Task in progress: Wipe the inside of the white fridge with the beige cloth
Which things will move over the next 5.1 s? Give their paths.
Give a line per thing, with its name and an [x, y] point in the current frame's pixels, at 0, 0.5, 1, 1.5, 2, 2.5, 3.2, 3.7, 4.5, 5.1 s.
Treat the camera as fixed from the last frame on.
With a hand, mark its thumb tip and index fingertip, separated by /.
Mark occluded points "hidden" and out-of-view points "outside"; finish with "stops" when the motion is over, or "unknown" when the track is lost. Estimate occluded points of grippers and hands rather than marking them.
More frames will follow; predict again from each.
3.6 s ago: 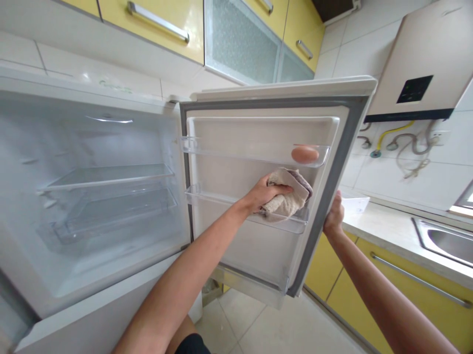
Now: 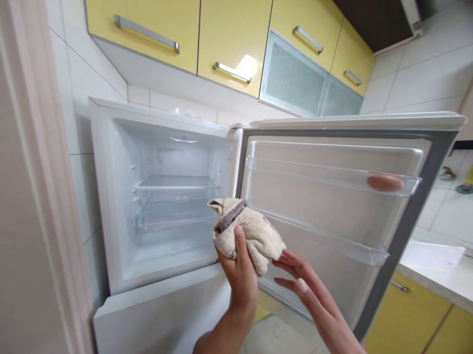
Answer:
beige patterned cloth: [248, 233] [268, 229] [331, 206] [421, 174] [283, 173] [260, 163] [331, 170] [319, 150] [252, 130] [239, 189]
left hand: [238, 227]/[229, 222] [278, 263]/[265, 230] [274, 255]/[263, 223] [278, 218]/[279, 224] [280, 221]/[281, 226] [277, 220]/[278, 226] [279, 219]/[281, 225] [279, 220]/[281, 226] [280, 221]/[282, 225] [277, 219]/[283, 216]
right hand: [301, 283]/[285, 256] [260, 242]/[281, 209] unknown

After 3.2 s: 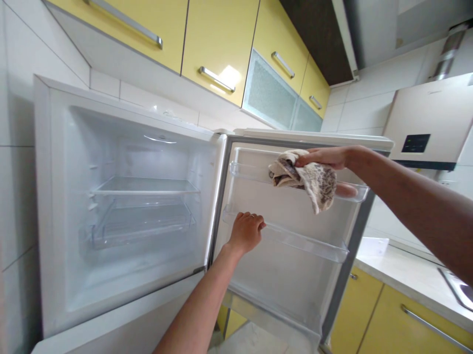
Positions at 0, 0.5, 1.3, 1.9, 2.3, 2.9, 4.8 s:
beige patterned cloth: [307, 178] [297, 160] [240, 137] [223, 194] [202, 203] [166, 258] hidden
left hand: [262, 223]/[263, 229] [262, 224]/[263, 230] [263, 225]/[264, 229] [260, 224]/[265, 220] [264, 226]/[264, 212] [195, 314]/[189, 297] unknown
right hand: [295, 164]/[297, 167] [287, 151]/[288, 137] [239, 138]/[243, 110] [210, 185]/[208, 183] [199, 199]/[192, 186] [168, 246]/[176, 228] [178, 310]/[172, 295]

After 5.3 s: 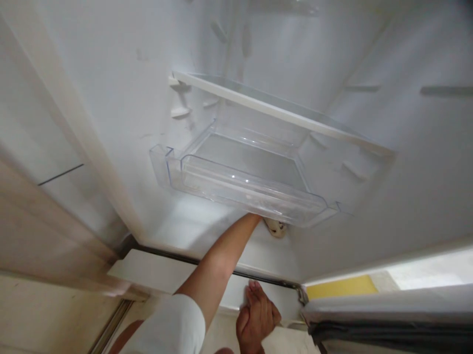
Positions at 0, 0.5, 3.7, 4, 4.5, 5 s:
beige patterned cloth: hidden hidden [287, 246] [295, 273] [245, 259] [218, 240]

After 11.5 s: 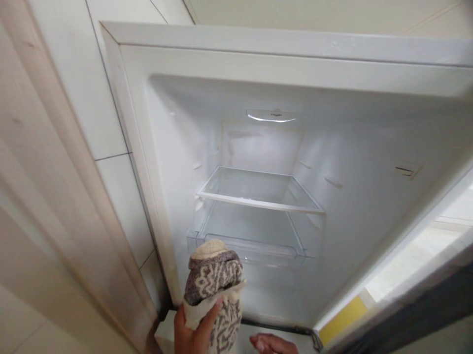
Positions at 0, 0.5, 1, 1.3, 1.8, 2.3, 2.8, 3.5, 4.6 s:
beige patterned cloth: [214, 290] [243, 309] [243, 278] [240, 258] [241, 254] [218, 266] [245, 278] [258, 313] [226, 222]
left hand: [216, 293]/[204, 293] [245, 315]/[223, 274] [238, 282]/[223, 252] [231, 271]/[211, 248] [218, 280]/[230, 251] [233, 286]/[205, 259] [267, 323]/[223, 277] outside/[202, 330] [216, 264]/[208, 241]

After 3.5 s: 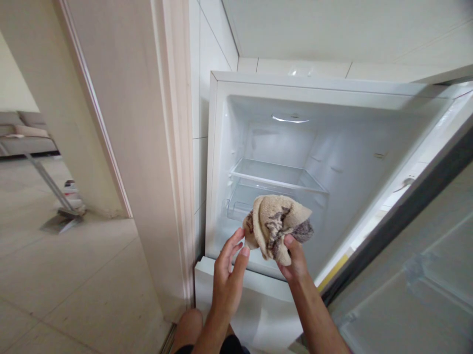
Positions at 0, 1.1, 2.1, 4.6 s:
beige patterned cloth: [276, 225] [249, 195] [245, 187] [241, 176]
left hand: [246, 247]/[243, 232] [245, 215]/[239, 200] [254, 209]/[251, 206] [254, 210]/[251, 208]
right hand: [281, 234]/[271, 218] [249, 201]/[247, 192] [242, 184]/[244, 181] [243, 175]/[244, 167]

